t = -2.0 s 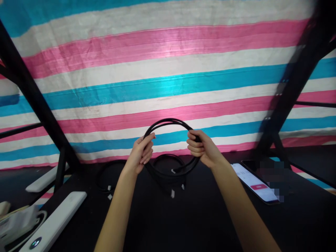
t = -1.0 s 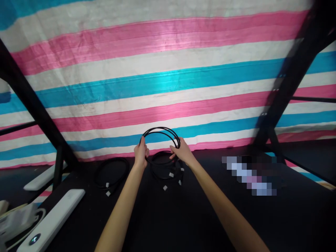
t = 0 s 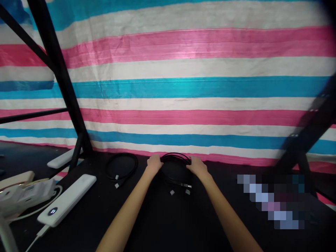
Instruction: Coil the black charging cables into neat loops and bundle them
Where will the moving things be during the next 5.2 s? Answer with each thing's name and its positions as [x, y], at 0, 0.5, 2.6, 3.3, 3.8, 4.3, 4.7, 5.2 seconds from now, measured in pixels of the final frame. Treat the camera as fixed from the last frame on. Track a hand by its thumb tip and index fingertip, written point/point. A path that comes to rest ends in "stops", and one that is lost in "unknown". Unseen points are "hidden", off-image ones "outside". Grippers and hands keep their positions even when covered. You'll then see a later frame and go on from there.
black charging cable: [175, 169] [175, 169] [176, 150] [176, 147] [173, 141] [179, 139] [178, 142] [179, 149]
right hand: [188, 166]/[187, 159] [188, 168]/[187, 162] [185, 142]/[185, 147] [192, 140]/[192, 143] [193, 137]/[188, 137] [199, 134]/[194, 136] [195, 134]/[200, 145] [191, 144]/[201, 153]

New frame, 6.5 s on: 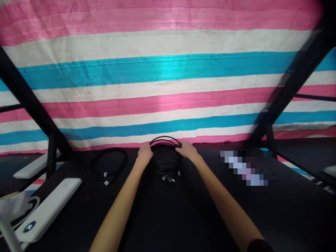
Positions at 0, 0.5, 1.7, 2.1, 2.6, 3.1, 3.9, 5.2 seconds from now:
black charging cable: [166, 154] [166, 156] [170, 150] [173, 154] [170, 154] [168, 135] [172, 124] [164, 157]
left hand: [154, 151]/[151, 148] [155, 150]/[152, 148] [153, 131]/[156, 135] [162, 125]/[162, 136] [172, 128]/[162, 142] [152, 122]/[140, 131] [158, 121]/[153, 132] [154, 151]/[149, 149]
right hand: [176, 150]/[178, 148] [176, 158]/[176, 151] [178, 129]/[173, 128] [172, 131]/[166, 129] [172, 130]/[168, 131] [183, 116]/[187, 129] [195, 113]/[192, 125] [169, 159]/[171, 159]

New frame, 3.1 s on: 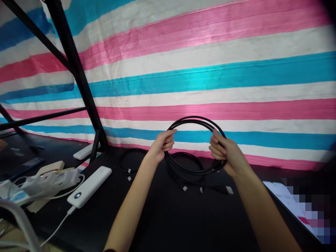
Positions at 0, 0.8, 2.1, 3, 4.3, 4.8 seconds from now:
black charging cable: [195, 146] [199, 136] [186, 167] [187, 168] [187, 170] [186, 172]
left hand: [178, 131]/[165, 138] [184, 130]/[177, 140] [175, 159]/[170, 156] [173, 159]/[169, 156] [172, 154]/[167, 153] [152, 152]/[147, 151]
right hand: [212, 128]/[215, 143] [227, 126]/[223, 139] [191, 171]/[192, 172] [203, 171]/[202, 163] [200, 163]/[200, 160] [200, 152]/[200, 149]

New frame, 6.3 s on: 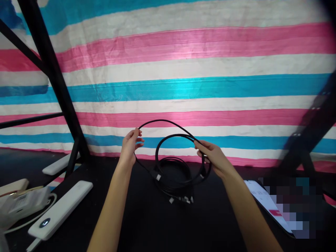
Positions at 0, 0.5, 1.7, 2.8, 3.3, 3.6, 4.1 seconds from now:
black charging cable: [174, 155] [173, 158] [175, 149] [147, 160] [155, 156] [163, 155] [177, 154]
left hand: [141, 126]/[141, 133] [155, 133]/[149, 148] [89, 122]/[88, 141] [49, 123]/[60, 146] [80, 119]/[81, 139] [92, 118]/[92, 135] [115, 122]/[119, 127]
right hand: [193, 143]/[191, 144] [187, 146]/[185, 142] [257, 134]/[238, 141] [204, 155]/[194, 170] [222, 147]/[221, 154] [241, 128]/[241, 150] [248, 125]/[253, 146]

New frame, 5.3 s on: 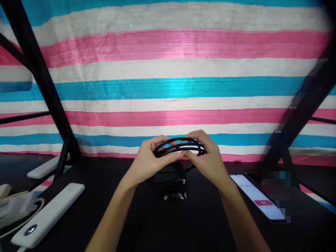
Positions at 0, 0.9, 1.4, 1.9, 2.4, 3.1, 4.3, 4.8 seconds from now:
black charging cable: [177, 155] [175, 171] [180, 152] [167, 139] [172, 152] [173, 168] [172, 158] [173, 149]
left hand: [185, 154]/[178, 147] [176, 148]/[174, 141] [165, 136]/[162, 140] [143, 127]/[134, 144] [159, 132]/[153, 140] [170, 145]/[170, 144] [154, 127]/[153, 141] [148, 125]/[149, 139]
right hand: [180, 148]/[183, 140] [179, 145]/[172, 141] [203, 129]/[196, 126] [182, 137]/[179, 138] [186, 136]/[185, 139] [179, 147]/[175, 136] [188, 134]/[183, 137] [192, 131]/[190, 141]

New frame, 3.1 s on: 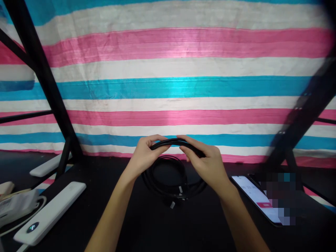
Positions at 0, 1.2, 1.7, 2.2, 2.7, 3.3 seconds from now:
black charging cable: [174, 168] [173, 158] [175, 149] [180, 150] [179, 145] [175, 144]
left hand: [172, 145]/[172, 144] [156, 127]/[155, 140] [150, 124]/[150, 139] [153, 126]/[152, 143] [163, 134]/[157, 150] [155, 136]/[150, 147]
right hand: [180, 147]/[176, 136] [190, 134]/[185, 137] [194, 131]/[193, 141] [199, 131]/[201, 144] [201, 132]/[200, 146] [190, 145]/[201, 158]

